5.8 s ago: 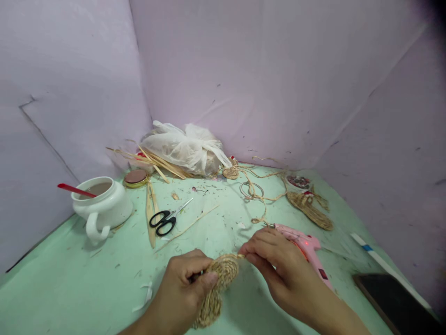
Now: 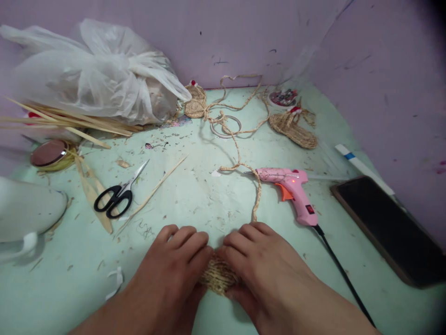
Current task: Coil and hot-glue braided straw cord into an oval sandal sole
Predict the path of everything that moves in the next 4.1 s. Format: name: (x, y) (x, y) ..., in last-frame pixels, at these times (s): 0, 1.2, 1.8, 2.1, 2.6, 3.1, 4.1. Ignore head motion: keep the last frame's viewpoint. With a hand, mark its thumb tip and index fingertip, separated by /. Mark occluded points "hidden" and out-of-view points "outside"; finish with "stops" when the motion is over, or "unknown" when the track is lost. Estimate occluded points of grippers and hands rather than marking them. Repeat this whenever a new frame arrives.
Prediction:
long braided straw cord: (240, 163) (247, 167) (238, 171) (237, 171) (241, 170) (245, 175) (241, 175)
left hand: (205, 277)/(212, 268) (209, 277)/(214, 270) (207, 280)/(213, 281) (212, 287)/(209, 290) (203, 278)/(211, 277) (202, 281)/(219, 267) (207, 284)/(212, 279)
right hand: (228, 291)/(222, 269) (272, 280)/(255, 282) (219, 281)/(213, 277) (220, 278)/(213, 278) (256, 276)/(248, 257) (267, 272)/(263, 280) (225, 290)/(210, 288)

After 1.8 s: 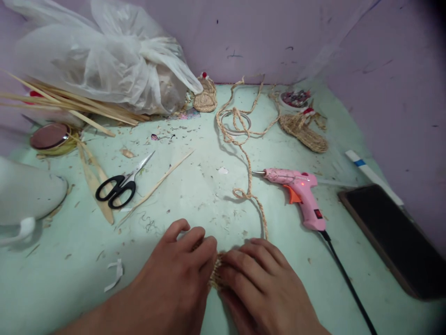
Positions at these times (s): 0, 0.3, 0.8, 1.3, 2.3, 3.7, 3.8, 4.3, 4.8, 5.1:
oval coiled straw sole: (215, 272) (216, 274) (225, 275) (231, 281) (220, 281) (222, 255) (221, 255) (219, 256) (235, 275) (240, 273)
left hand: (211, 278)/(216, 279) (216, 285)/(212, 289) (207, 276)/(215, 275) (206, 279)/(223, 265) (211, 282)/(215, 277) (209, 283)/(218, 278) (209, 283)/(217, 279) (211, 283)/(220, 277) (207, 279)/(219, 271) (206, 274)/(227, 247)
right hand: (224, 280)/(217, 275) (225, 277)/(217, 276) (262, 277)/(255, 258) (273, 274)/(267, 282) (229, 289)/(214, 286) (228, 283)/(215, 276) (228, 283)/(215, 275) (230, 283)/(213, 276) (278, 271)/(251, 258) (274, 270)/(252, 260)

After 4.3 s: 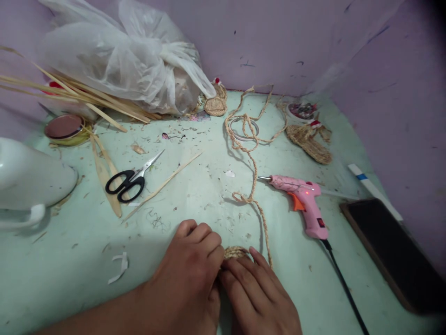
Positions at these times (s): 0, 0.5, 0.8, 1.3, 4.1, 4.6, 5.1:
oval coiled straw sole: (230, 254) (233, 269) (235, 268) (241, 271) hidden (165, 264) (165, 264)
long braided straw cord: (254, 173) (258, 171) (258, 173) (262, 171) hidden outside (260, 58)
left hand: (215, 282)/(223, 277) (211, 278)/(223, 271) (210, 273)/(231, 248) (214, 275)/(235, 249) (172, 222)/(184, 192) (327, 81)/(301, 120) unknown
right hand: (235, 283)/(217, 276) (281, 275)/(255, 260) (277, 274)/(256, 262) (282, 267)/(267, 261) unknown

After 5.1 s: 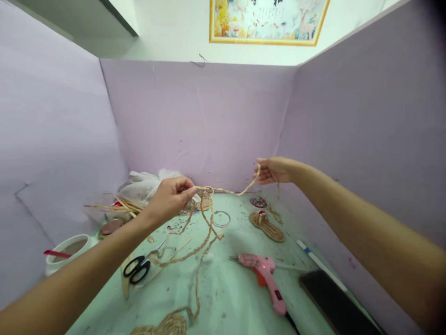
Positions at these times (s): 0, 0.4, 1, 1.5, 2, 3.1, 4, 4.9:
long braided straw cord: (216, 192) (201, 205) (216, 193) (210, 186) (206, 163) (234, 178) (209, 242) (226, 205)
left hand: (197, 190)/(192, 196) (194, 171)/(193, 176) (170, 161)/(167, 163) (174, 161)/(172, 165) (206, 183)/(206, 172) (232, 171)/(236, 175) (214, 220)/(212, 221) (197, 225)/(199, 230)
right hand: (245, 165)/(242, 168) (194, 192)/(198, 190) (216, 201)/(222, 202) (216, 174)/(215, 178) unknown

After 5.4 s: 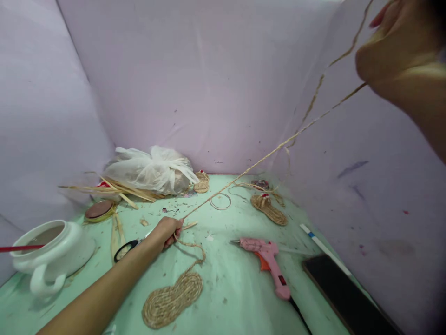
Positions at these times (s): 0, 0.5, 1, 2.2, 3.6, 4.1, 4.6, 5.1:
oval coiled straw sole: (172, 301) (172, 301) (184, 297) (185, 331) (186, 322) (184, 323) (184, 323) (179, 326)
long braided straw cord: (251, 167) (213, 207) (213, 207) (208, 223) (211, 220) stops

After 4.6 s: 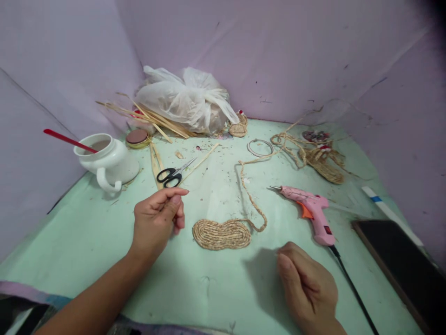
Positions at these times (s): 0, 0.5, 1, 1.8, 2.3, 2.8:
oval coiled straw sole: (221, 234) (216, 235) (219, 233) (229, 241) (211, 235) (230, 229)
long braided straw cord: (247, 163) (247, 163) (247, 163) (256, 171) (264, 159) (270, 147)
left hand: (183, 198)/(187, 195) (205, 222)/(194, 230) (196, 205)/(188, 221) (232, 244)/(228, 235) (215, 241)/(213, 227) (238, 230)/(231, 222)
right hand: (280, 258)/(285, 280) (232, 257)/(218, 238) (257, 250)/(240, 238) (269, 188)/(270, 191) unknown

